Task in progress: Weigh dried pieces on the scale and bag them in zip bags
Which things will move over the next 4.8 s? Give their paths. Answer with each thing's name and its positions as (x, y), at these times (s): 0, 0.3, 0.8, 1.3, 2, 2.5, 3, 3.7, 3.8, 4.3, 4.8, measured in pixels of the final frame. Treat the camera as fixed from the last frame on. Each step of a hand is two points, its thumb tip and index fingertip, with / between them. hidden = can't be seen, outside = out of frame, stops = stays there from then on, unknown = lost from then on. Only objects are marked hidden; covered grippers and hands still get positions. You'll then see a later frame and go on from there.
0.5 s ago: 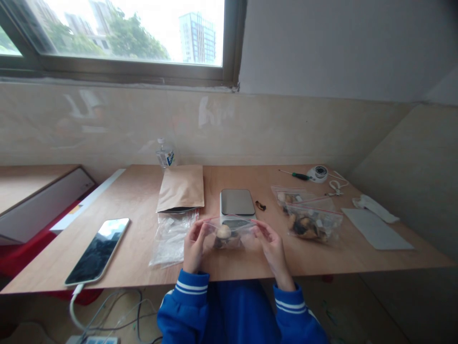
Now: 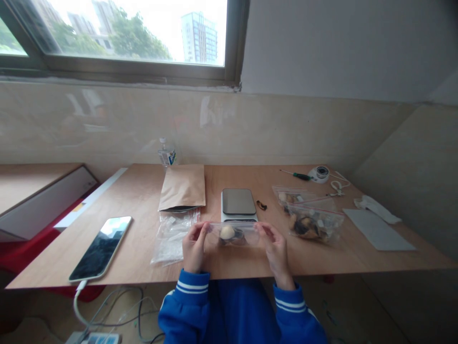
left hand: (208, 225)/(209, 225) (209, 226)/(209, 224) (210, 227)/(209, 226) (216, 228)/(213, 227) (217, 229)/(215, 225) (218, 229)/(217, 229) (221, 230)/(220, 228) (224, 232)/(222, 229) (224, 233)/(223, 232) (224, 234)/(223, 233) (226, 234)/(227, 235)
right hand: (259, 226)/(255, 225) (261, 225)/(256, 222) (262, 227)/(262, 225) (256, 228)/(254, 225) (251, 229)/(253, 218) (254, 230)/(251, 231) (253, 229)/(251, 227) (248, 232)/(247, 224) (247, 232)/(246, 230) (248, 233)/(245, 230) (243, 235)/(241, 238)

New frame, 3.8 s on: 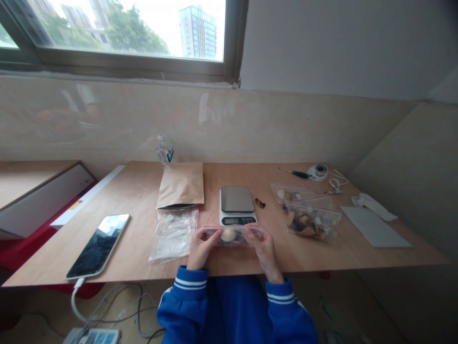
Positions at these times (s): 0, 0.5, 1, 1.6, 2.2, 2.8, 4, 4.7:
clear zip bag of dried pieces: (232, 235) (232, 236) (231, 236) (231, 237) (231, 236) (232, 236) (296, 232) (309, 211)
left hand: (222, 230)/(221, 229) (222, 231)/(221, 230) (224, 232)/(225, 232) (223, 231)/(224, 231) (225, 233)/(227, 230) (228, 232)/(229, 233) (193, 222)/(197, 222) (192, 216)/(193, 212)
right hand: (245, 230)/(244, 228) (246, 231)/(243, 228) (241, 232)/(239, 235) (241, 232)/(240, 232) (237, 234)/(234, 232) (236, 232)/(235, 232) (307, 213)/(318, 208) (284, 205)/(299, 194)

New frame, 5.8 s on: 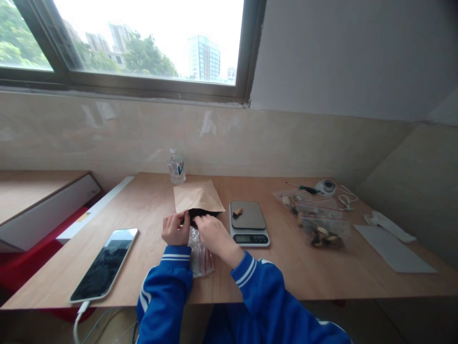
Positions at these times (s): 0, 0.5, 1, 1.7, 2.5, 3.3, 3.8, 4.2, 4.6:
handful of dark dried pieces: hidden hidden hidden (205, 222) (252, 217) stops
left hand: (186, 212)/(186, 215) (188, 216)/(190, 219) (188, 215)/(189, 220) (186, 214)/(187, 218) (188, 214)/(186, 220) (188, 215)/(187, 219) (188, 217)/(188, 221) (187, 219)/(187, 228) (189, 220)/(188, 229)

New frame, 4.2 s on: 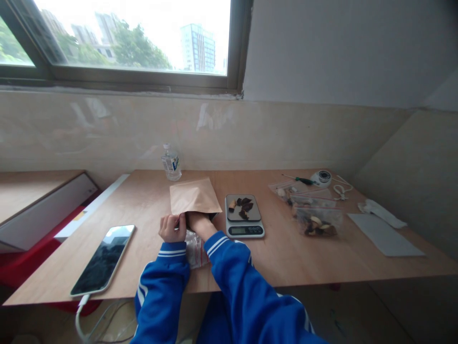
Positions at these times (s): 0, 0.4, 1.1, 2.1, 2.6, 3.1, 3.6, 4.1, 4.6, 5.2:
small bunch of dried peel slivers: hidden hidden (239, 228) (253, 213) stops
round tan dried slice: hidden hidden hidden hidden (201, 236) (237, 210) stops

